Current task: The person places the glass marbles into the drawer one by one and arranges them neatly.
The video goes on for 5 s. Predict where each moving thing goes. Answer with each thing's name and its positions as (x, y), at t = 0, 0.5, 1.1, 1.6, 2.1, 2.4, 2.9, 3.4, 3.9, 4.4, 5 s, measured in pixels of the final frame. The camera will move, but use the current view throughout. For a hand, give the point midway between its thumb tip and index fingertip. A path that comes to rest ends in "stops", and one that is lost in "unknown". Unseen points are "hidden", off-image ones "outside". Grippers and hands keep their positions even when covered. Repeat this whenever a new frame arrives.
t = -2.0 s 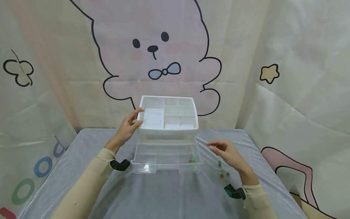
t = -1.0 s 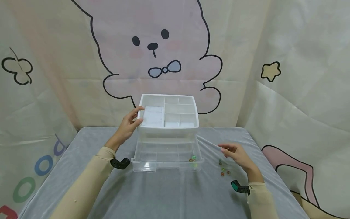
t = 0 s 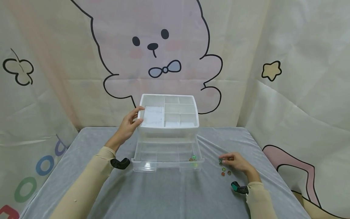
teal glass marble: (220, 161) (220, 160) (222, 157) (222, 151) (220, 149) (217, 147) (211, 142) (208, 138) (197, 139) (191, 144) (190, 145)
right hand: (224, 161) (223, 162) (225, 159) (225, 152) (222, 150) (220, 150) (215, 144) (211, 140) (200, 142) (193, 146) (192, 148)

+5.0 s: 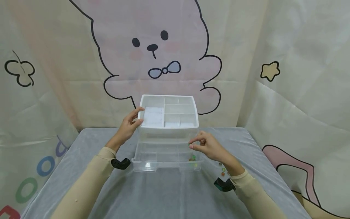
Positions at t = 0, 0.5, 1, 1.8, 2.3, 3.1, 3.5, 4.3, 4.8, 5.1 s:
teal glass marble: (190, 145) (193, 153) stops
right hand: (192, 147) (194, 145) (198, 142) (207, 141) (211, 144) (218, 150) (222, 155) (223, 163) stops

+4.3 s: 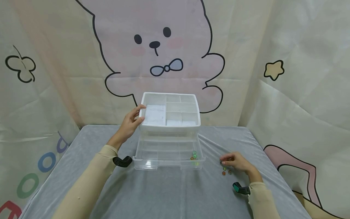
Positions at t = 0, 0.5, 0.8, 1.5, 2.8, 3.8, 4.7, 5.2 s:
dark amber glass marble: (221, 162) (222, 163) (221, 163) (222, 156) (214, 142) (203, 139) (195, 142) (191, 142)
right hand: (224, 163) (224, 164) (223, 164) (225, 157) (217, 144) (207, 141) (199, 144) (195, 143)

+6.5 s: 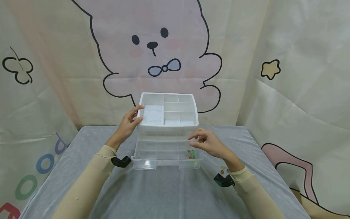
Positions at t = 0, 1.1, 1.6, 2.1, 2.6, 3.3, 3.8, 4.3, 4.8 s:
right hand: (192, 143) (211, 143) (219, 150) (223, 154) (225, 159) (230, 169) (229, 171) (230, 172) (230, 167)

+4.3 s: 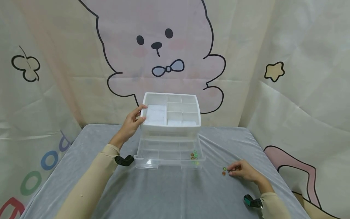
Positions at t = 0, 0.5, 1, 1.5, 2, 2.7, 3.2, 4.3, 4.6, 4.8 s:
amber glass marble: (229, 172) (230, 167) (226, 161) (222, 158) (216, 152) (211, 146) (206, 140) (191, 140) (190, 140) (190, 146)
right hand: (232, 174) (232, 169) (229, 163) (225, 160) (219, 155) (214, 148) (210, 142) (193, 142) stops

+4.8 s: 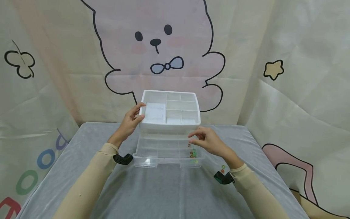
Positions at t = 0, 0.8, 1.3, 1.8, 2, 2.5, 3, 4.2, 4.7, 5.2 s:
green glass marble: (223, 167) (223, 167) (223, 167) (223, 167) (223, 167) (223, 167) (223, 167) (223, 165) (224, 158) (219, 148)
right hand: (192, 141) (205, 136) (214, 139) (217, 147) (219, 151) (223, 158) (225, 165) (226, 167) (226, 158) (221, 149)

